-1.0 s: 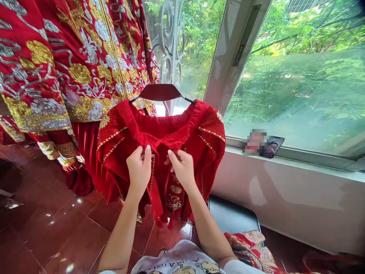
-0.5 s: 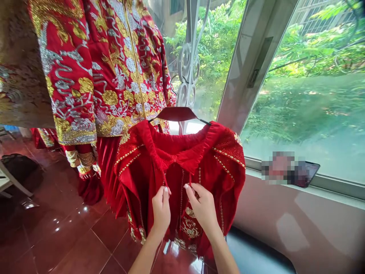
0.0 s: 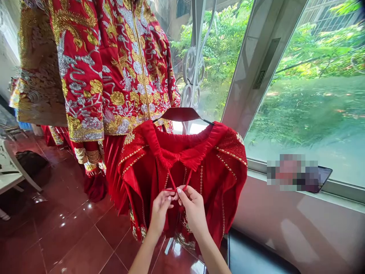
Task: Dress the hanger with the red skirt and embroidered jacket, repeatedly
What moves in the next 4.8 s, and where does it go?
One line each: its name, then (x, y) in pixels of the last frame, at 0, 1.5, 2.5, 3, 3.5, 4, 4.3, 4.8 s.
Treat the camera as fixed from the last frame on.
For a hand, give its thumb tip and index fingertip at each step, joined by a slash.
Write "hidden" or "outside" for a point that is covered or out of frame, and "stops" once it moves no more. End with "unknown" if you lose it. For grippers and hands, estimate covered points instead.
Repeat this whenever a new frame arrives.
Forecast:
left hand: (172, 195)/(174, 192) (173, 184)/(177, 182) (172, 155)/(164, 149) (174, 157)/(175, 161) (161, 140)/(153, 141) (160, 133)/(162, 133) (187, 141)/(182, 141) (181, 148)/(182, 147)
right hand: (177, 188)/(175, 192) (177, 193)/(176, 200) (196, 154)/(197, 154) (200, 158)/(198, 163) (205, 143)/(211, 151) (195, 150)/(189, 152) (189, 140)/(180, 139) (185, 144)/(179, 146)

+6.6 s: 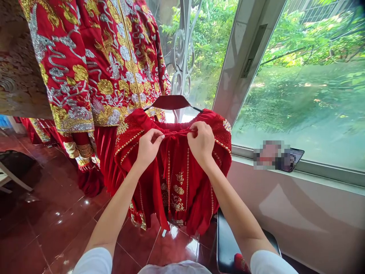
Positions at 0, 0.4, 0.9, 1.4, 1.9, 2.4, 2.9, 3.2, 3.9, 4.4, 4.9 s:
left hand: (164, 135)/(163, 136) (158, 135)/(159, 136) (156, 142)/(158, 142) (160, 137)/(159, 135) (162, 137)/(161, 134) (165, 141)/(167, 141) (168, 142)/(170, 143) (171, 139)/(169, 136) (169, 150)/(168, 155) (169, 140)/(165, 145) (163, 134)/(161, 131)

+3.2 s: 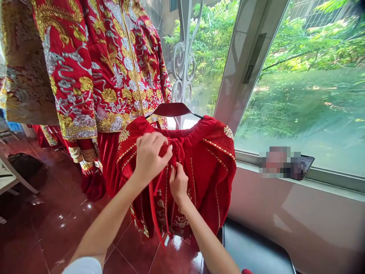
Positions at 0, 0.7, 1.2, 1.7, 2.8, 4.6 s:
left hand: (171, 147)/(169, 143) (170, 157)/(169, 162) (169, 148)/(166, 152) (164, 142)/(162, 138) (165, 141)/(166, 133) (142, 126)/(138, 123)
right hand: (174, 170)/(172, 163) (172, 166)/(175, 161) (172, 161)/(171, 168) (175, 151)/(176, 151) (193, 143)/(192, 142) (218, 130)/(216, 128)

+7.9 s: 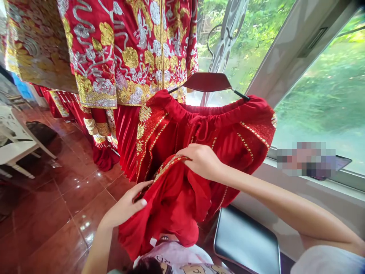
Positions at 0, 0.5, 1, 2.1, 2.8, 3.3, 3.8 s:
red jacket with gold phoenix embroidery: (168, 205) (126, 211) (36, 217) (143, 159) (126, 160) (161, 147) (179, 166)
left hand: (149, 196)/(152, 183) (63, 202)/(61, 190) outside (135, 110)/(124, 96) (128, 78)/(126, 69) (197, 150)/(192, 129) (188, 95)/(181, 93)
right hand: (186, 156)/(178, 159) (158, 185)/(153, 187) (129, 112)/(137, 107) (177, 74)/(161, 78) (176, 81)/(172, 86) (191, 81)/(175, 83) (205, 73)/(188, 79)

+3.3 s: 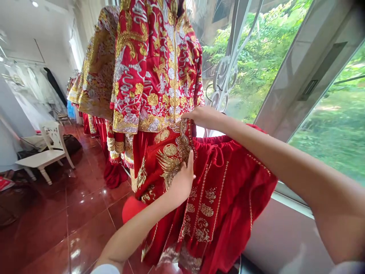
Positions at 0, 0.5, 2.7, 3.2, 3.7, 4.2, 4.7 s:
red jacket with gold phoenix embroidery: (163, 167) (173, 188) (169, 164) (170, 169) (169, 169) (170, 165) (172, 163)
left hand: (197, 176)/(194, 156) (191, 128)/(186, 126) (223, 109)/(231, 92) (227, 127)/(226, 125) (230, 120)/(239, 113) (228, 120)/(232, 118) (233, 118)/(235, 115)
right hand: (194, 118)/(181, 118) (203, 114)/(191, 117) (218, 117)/(221, 122) (227, 122)/(229, 126) (227, 130)/(231, 131) (246, 132)/(248, 132) (267, 114)/(263, 123)

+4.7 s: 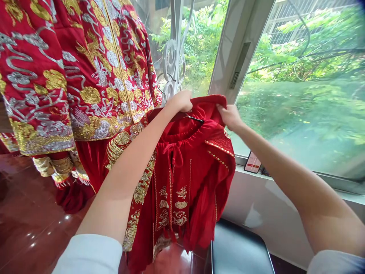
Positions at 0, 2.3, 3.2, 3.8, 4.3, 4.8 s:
red jacket with gold phoenix embroidery: (140, 171) (160, 162) (177, 172) (173, 176) (171, 172) (170, 175)
left hand: (190, 113)/(190, 110) (204, 155)/(210, 154) (137, 143)/(123, 129) (150, 126)/(141, 119) (153, 103)/(144, 117) (135, 135)/(127, 135)
right hand: (214, 106)/(212, 115) (210, 216)/(203, 211) (216, 135)/(219, 122) (194, 117)/(190, 119) (185, 105)/(196, 116) (205, 130)/(206, 127)

